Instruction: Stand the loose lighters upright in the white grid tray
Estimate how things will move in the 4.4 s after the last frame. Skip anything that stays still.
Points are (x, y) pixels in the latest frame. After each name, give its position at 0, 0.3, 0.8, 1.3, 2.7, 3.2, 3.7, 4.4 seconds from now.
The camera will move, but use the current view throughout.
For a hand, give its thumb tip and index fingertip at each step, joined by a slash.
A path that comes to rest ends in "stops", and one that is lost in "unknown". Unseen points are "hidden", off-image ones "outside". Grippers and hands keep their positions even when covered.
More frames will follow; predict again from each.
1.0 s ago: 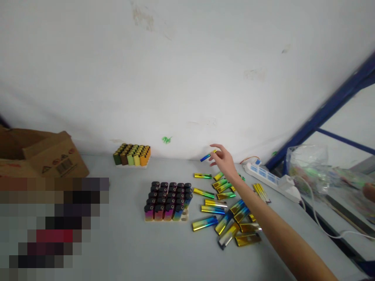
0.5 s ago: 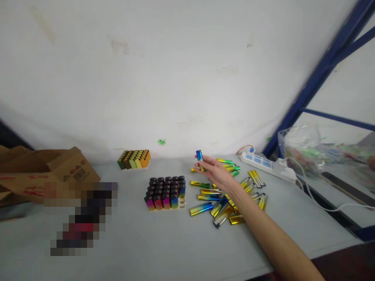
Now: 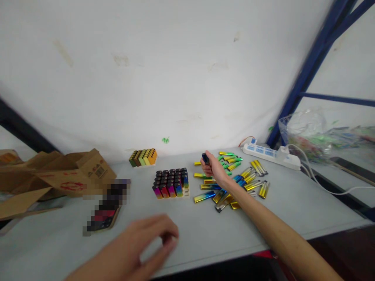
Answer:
blue-gold gradient lighter: (206, 160) (205, 164) (200, 167) (194, 182) hidden hidden hidden hidden
blue-gold gradient lighter: (204, 197) (204, 197) (204, 197) (204, 197) (206, 197) (194, 186) (199, 172) (206, 178)
left hand: (159, 225)/(162, 227) (135, 172)/(140, 174) (164, 193)/(161, 171) (168, 199)/(163, 169) stops
right hand: (204, 152)/(204, 166) (203, 158)/(205, 168) (198, 159)/(193, 164) (196, 180)/(197, 175) (209, 202)/(208, 195) (197, 190)/(196, 184) (197, 171)/(198, 169) (197, 177)/(206, 183)

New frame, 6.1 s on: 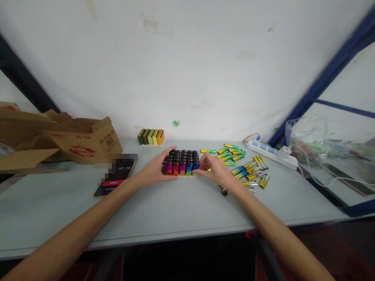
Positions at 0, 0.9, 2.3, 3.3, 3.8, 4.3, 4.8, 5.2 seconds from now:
tray filled with rainbow lighters: (182, 164) (178, 148) stops
white grid tray: hidden (182, 170) (189, 175) (190, 175) (191, 174) stops
blue-gold gradient lighter: hidden (215, 172) (210, 155) (205, 153) (203, 152) (185, 162) (183, 163) (182, 162)
left hand: (178, 177)/(176, 148) (176, 161)/(174, 138) (187, 185)/(191, 171) (183, 190)/(182, 171) (183, 189)/(179, 170) (185, 188)/(183, 169) (184, 189)/(180, 172) (184, 186)/(179, 170)
right hand: (193, 172)/(199, 165) (188, 163)/(189, 135) (211, 157)/(211, 154) unknown

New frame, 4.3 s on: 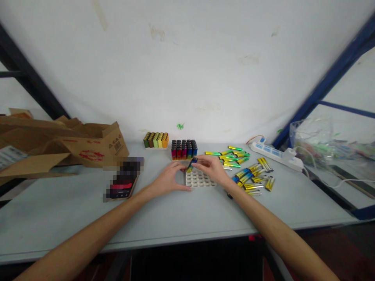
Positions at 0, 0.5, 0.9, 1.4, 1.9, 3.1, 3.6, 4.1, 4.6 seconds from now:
blue-gold gradient lighter: hidden hidden (232, 182) (228, 179) (218, 168) (209, 157) (192, 166) (194, 164) (208, 157)
right hand: (193, 165)/(192, 161) (187, 170)/(188, 167) (217, 157)/(214, 156) (235, 181)/(230, 178) (221, 166)/(219, 164) (203, 155)/(202, 159) (193, 165)/(193, 161) (195, 162)/(194, 157) (203, 155)/(201, 157)

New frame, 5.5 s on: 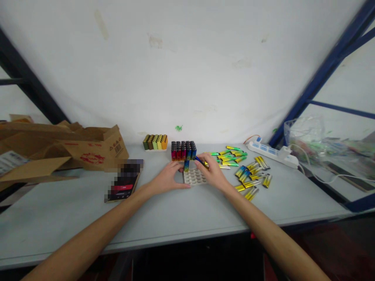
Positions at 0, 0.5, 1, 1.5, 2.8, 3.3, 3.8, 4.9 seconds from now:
blue-gold gradient lighter: (202, 162) (190, 167) stops
blue-gold gradient lighter: hidden hidden hidden hidden (211, 154) (209, 158) hidden (190, 171)
right hand: (196, 162)/(195, 160) (190, 168)/(189, 164) (187, 170)/(188, 167) (229, 161)/(226, 160) (209, 150)/(208, 149) (206, 153)/(209, 166) unknown

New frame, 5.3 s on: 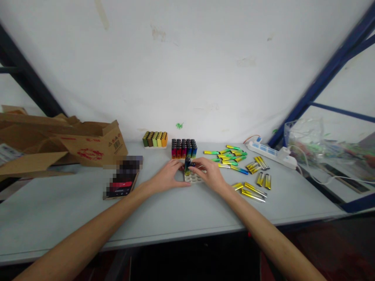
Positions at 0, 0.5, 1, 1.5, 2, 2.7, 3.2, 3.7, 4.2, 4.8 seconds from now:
blue-gold gradient lighter: (239, 169) (239, 169) (239, 169) (239, 167) (248, 168) (210, 155) (215, 157) (210, 153) (191, 168) (188, 172)
right hand: (189, 169)/(189, 165) (186, 172)/(188, 168) (186, 174)/(191, 172) (234, 166)/(233, 167) (243, 170)/(243, 167) (209, 148)/(206, 149) (207, 153)/(213, 165) (206, 154)/(203, 155) (194, 168)/(194, 163) (188, 174)/(189, 168)

